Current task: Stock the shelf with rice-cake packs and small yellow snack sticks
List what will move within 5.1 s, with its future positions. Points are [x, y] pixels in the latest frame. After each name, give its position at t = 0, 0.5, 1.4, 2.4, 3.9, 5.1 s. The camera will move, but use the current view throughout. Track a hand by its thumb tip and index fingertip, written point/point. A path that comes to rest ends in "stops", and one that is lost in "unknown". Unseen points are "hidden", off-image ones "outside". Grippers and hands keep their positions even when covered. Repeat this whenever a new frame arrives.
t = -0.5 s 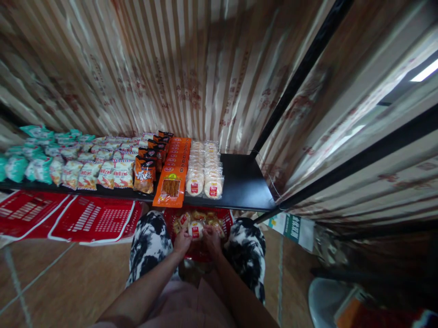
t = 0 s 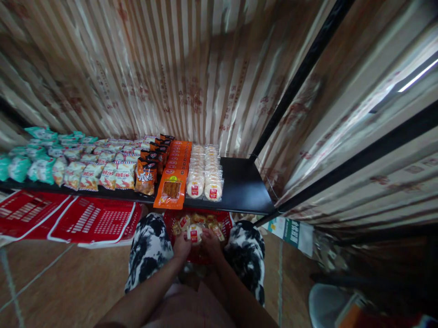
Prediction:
white rice-cake pack with red label: [194, 234] [197, 229] [197, 212] [195, 194] [196, 190] [196, 188]
right hand: [201, 234]/[199, 232] [205, 228]/[202, 224] [206, 214]/[205, 208] [203, 200]/[203, 192] [211, 192]/[211, 182] [211, 193]/[212, 182]

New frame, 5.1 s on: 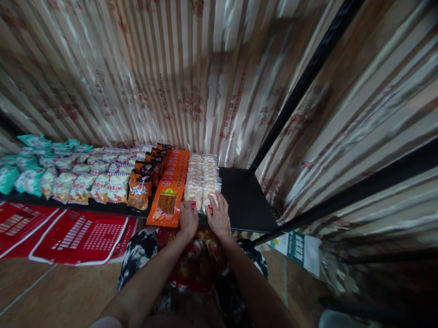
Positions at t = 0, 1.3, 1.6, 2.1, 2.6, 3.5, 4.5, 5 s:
white rice-cake pack with red label: hidden hidden hidden hidden hidden hidden [188, 252] [185, 267]
left hand: [193, 207]/[192, 205] [193, 210]/[194, 204] [195, 213]/[194, 204] [193, 224]/[195, 212] [191, 258]/[195, 247] [189, 261]/[191, 257] [183, 261]/[183, 258] [181, 257]/[183, 259]
right hand: [209, 208]/[209, 196] [209, 205]/[210, 193] [209, 205]/[211, 194] [209, 215]/[211, 202] [197, 251]/[194, 239] unknown

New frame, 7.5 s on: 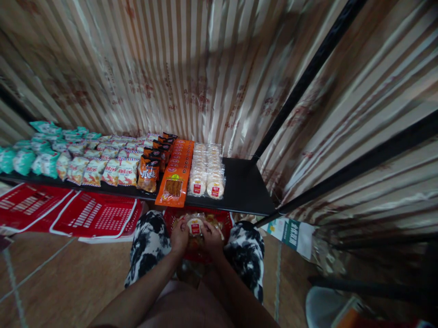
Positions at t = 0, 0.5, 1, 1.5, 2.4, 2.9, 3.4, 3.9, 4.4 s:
white rice-cake pack with red label: [196, 227] [197, 215] [197, 198] [197, 193] stops
left hand: [185, 227]/[187, 223] [186, 217]/[188, 212] [191, 214]/[195, 206] [194, 212]/[198, 202] [196, 211]/[200, 203] [196, 210]/[201, 204] [191, 226]/[198, 223] [187, 234]/[191, 232] [186, 233]/[190, 224]
right hand: [202, 225]/[200, 222] [204, 215]/[202, 212] [205, 200]/[204, 198] [204, 195]/[203, 193] [205, 199]/[207, 189] [204, 206]/[200, 196] [201, 218]/[195, 210] [193, 233]/[188, 232] [187, 232]/[183, 225]

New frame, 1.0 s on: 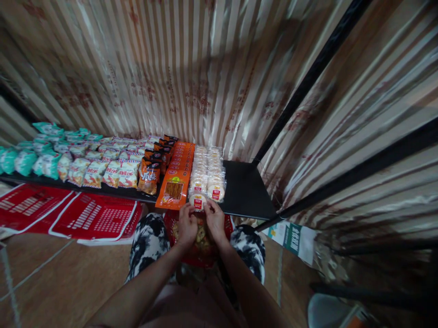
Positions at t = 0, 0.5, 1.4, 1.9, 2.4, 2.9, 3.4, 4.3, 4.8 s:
white rice-cake pack with red label: [198, 201] [198, 195] stops
left hand: [191, 217]/[195, 209] [194, 215]/[198, 205] [196, 214]/[201, 206] [196, 213]/[201, 207] [191, 229]/[198, 226] [187, 237]/[191, 236] [186, 237]/[190, 227] unknown
right hand: [206, 203]/[205, 201] [205, 198]/[203, 196] [206, 202]/[207, 192] [205, 209]/[200, 199] [202, 221]/[196, 213] [193, 236]/[188, 236] [187, 235]/[182, 228] [192, 235]/[188, 239] [194, 235]/[190, 240]

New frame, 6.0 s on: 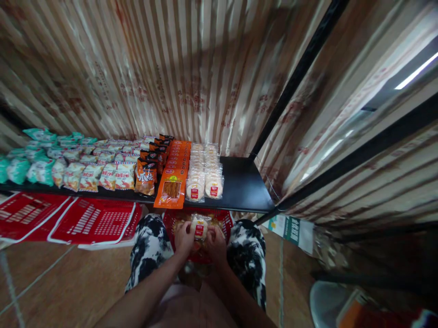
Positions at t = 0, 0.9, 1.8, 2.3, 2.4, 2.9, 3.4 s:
white rice-cake pack with red label: [199, 228] [215, 195] stops
left hand: [191, 226]/[192, 225] [205, 199]/[206, 194] [206, 213]/[212, 204] [204, 224]/[211, 219] [204, 229]/[212, 228] [200, 245]/[208, 245] [200, 248]/[208, 249]
right hand: [210, 232]/[207, 230] [224, 202]/[223, 197] [221, 207]/[215, 199] [222, 210]/[215, 198] stops

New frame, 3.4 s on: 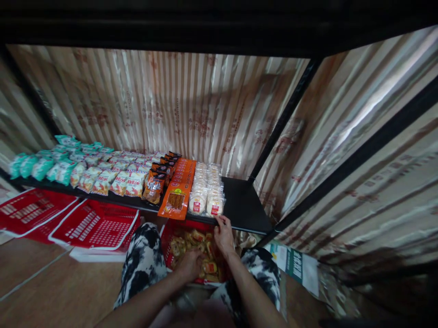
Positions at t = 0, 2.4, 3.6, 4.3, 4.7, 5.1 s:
left hand: [198, 260]/[205, 263] [210, 187]/[213, 192] [199, 163]/[202, 166] stops
right hand: [218, 228]/[213, 216] [230, 203]/[225, 204] [206, 155]/[205, 164] stops

